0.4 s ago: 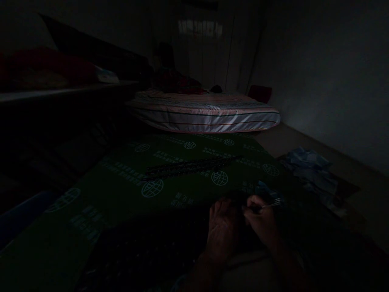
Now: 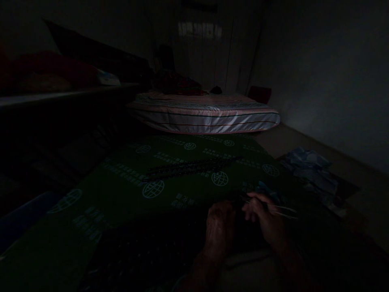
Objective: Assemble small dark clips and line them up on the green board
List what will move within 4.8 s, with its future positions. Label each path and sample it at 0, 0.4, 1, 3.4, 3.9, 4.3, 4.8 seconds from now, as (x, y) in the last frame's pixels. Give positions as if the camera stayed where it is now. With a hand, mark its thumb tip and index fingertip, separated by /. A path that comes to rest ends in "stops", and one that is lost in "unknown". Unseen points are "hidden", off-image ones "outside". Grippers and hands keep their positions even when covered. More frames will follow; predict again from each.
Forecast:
wire keycap puller: (272, 209) (261, 209) (245, 208) (240, 162) (239, 162) stops
small black keycap: (243, 199) (244, 193) (228, 204) (234, 162) stops
left hand: (230, 211)/(235, 212) (229, 208)/(234, 206) (229, 208)/(228, 201) (231, 210)/(231, 202) unknown
right hand: (251, 199)/(247, 197) (247, 206)/(239, 198) (235, 214)/(226, 211) (237, 168)/(234, 167) stops

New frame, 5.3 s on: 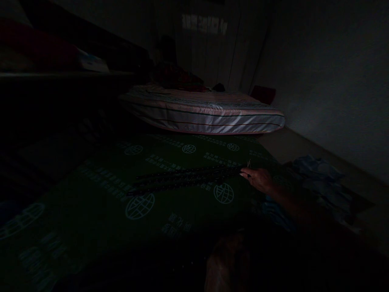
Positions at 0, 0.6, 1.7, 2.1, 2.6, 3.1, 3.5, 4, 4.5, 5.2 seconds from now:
wire keycap puller: (249, 168) hidden (273, 241) (270, 239) (270, 239) (272, 242) (275, 243) (280, 244) (290, 251) (274, 259)
small black keycap: hidden hidden hidden hidden hidden hidden hidden hidden (266, 234) (251, 236)
right hand: (242, 175)/(240, 172) (279, 191)/(272, 189) (255, 242)/(261, 247) (254, 240)/(259, 246) (255, 238)/(259, 240) (260, 238)/(263, 246) (262, 240)/(265, 246) (266, 235)/(272, 246) (270, 240)/(267, 250) (260, 250)/(246, 240)

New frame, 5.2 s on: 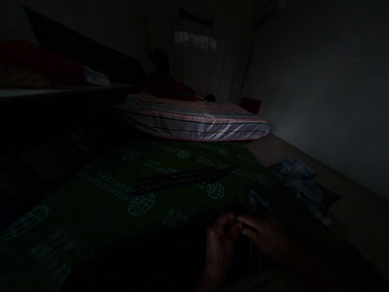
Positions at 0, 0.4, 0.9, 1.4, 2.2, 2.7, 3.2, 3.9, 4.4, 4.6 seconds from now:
wire keycap puller: (255, 235) (250, 215) (246, 210) (243, 174) (239, 169) (239, 168) (239, 168) (252, 186) (271, 213) (264, 218)
small black keycap: (237, 220) (236, 220) (236, 215) (236, 179) (232, 173) (231, 173) (231, 173) hidden hidden hidden
left hand: (239, 224)/(238, 221) (239, 225)/(235, 221) (235, 220)/(233, 218) (235, 225)/(234, 220) (230, 218)/(230, 211) unknown
right hand: (244, 230)/(234, 225) (239, 224)/(234, 225) (239, 219)/(234, 218) (237, 181)/(234, 180) (233, 175)/(231, 173) (233, 175)/(230, 173) (233, 175)/(231, 173) (254, 172)/(249, 169) (260, 218)/(262, 219) (252, 222)/(254, 225)

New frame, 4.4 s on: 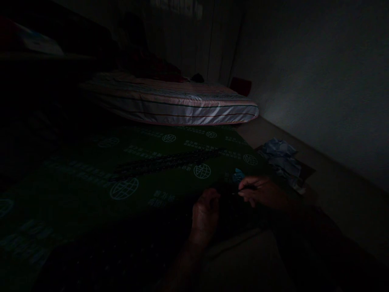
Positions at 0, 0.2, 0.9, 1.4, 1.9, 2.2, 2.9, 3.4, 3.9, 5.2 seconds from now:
wire keycap puller: (249, 187) (243, 192) (237, 193) (234, 196) (237, 197) (239, 198) (244, 196) (240, 200) (236, 205) (229, 151)
small black keycap: hidden hidden hidden hidden hidden hidden hidden (232, 188) (222, 195) (222, 155)
left hand: (213, 199)/(219, 195) (214, 199)/(221, 195) (217, 201)/(222, 194) (221, 207)/(227, 201) (223, 203)/(226, 202) (224, 204)/(227, 204) (225, 201)/(229, 202) (223, 197)/(225, 194) (225, 195)/(223, 192) (218, 193)/(218, 187)
right hand: (239, 192)/(241, 193) (232, 197)/(234, 199) (228, 197)/(230, 199) (228, 198)/(228, 198) (232, 198)/(231, 198) (233, 198)/(233, 198) (233, 192)/(236, 198) (237, 195)/(229, 187) (227, 201)/(218, 196) (224, 158)/(220, 156)

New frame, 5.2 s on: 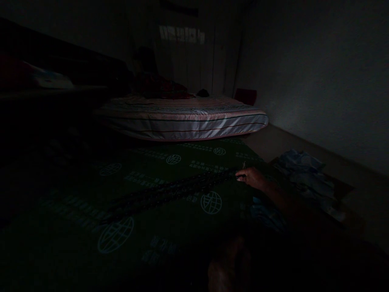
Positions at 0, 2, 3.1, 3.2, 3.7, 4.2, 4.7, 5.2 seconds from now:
wire keycap puller: (244, 171) (242, 169) (312, 224) (313, 226) (283, 250) (277, 246) (270, 247) (274, 250)
right hand: (238, 179)/(234, 177) (236, 178)/(232, 174) (293, 223)/(288, 219) (293, 229)/(290, 225) (265, 255)/(270, 259) (260, 251)/(266, 257) (257, 245)/(263, 256) (263, 246)/(263, 245)

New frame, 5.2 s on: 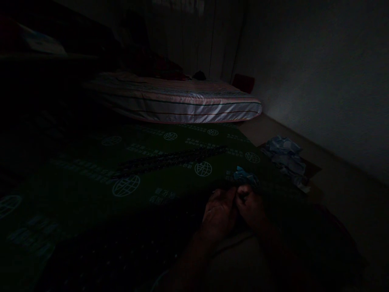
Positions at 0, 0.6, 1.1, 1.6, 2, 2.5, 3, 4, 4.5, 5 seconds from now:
wire keycap puller: (244, 196) (247, 194) (250, 196) (259, 197) (244, 201) (241, 176) (257, 183) (253, 194) (254, 188) (247, 188)
small black keycap: hidden hidden (233, 198) (242, 187) (232, 191) (233, 177) (245, 182) (237, 194) (232, 191) (230, 189)
left hand: (234, 207)/(238, 190) (235, 204)/(239, 198) (231, 203)/(238, 196) (230, 199)/(232, 188) (230, 198)/(228, 185) (228, 199)/(228, 185) (219, 190)/(219, 182) (226, 194)/(227, 186) (230, 193)/(229, 186) (231, 194)/(228, 186)
right hand: (237, 194)/(237, 194) (240, 190)/(242, 192) (237, 194)/(241, 198) (247, 189)/(243, 186) (236, 202)/(228, 188) (235, 181)/(234, 183) (247, 182)/(245, 184) (240, 197)/(235, 197) (234, 188)/(233, 197) (232, 188)/(229, 192)

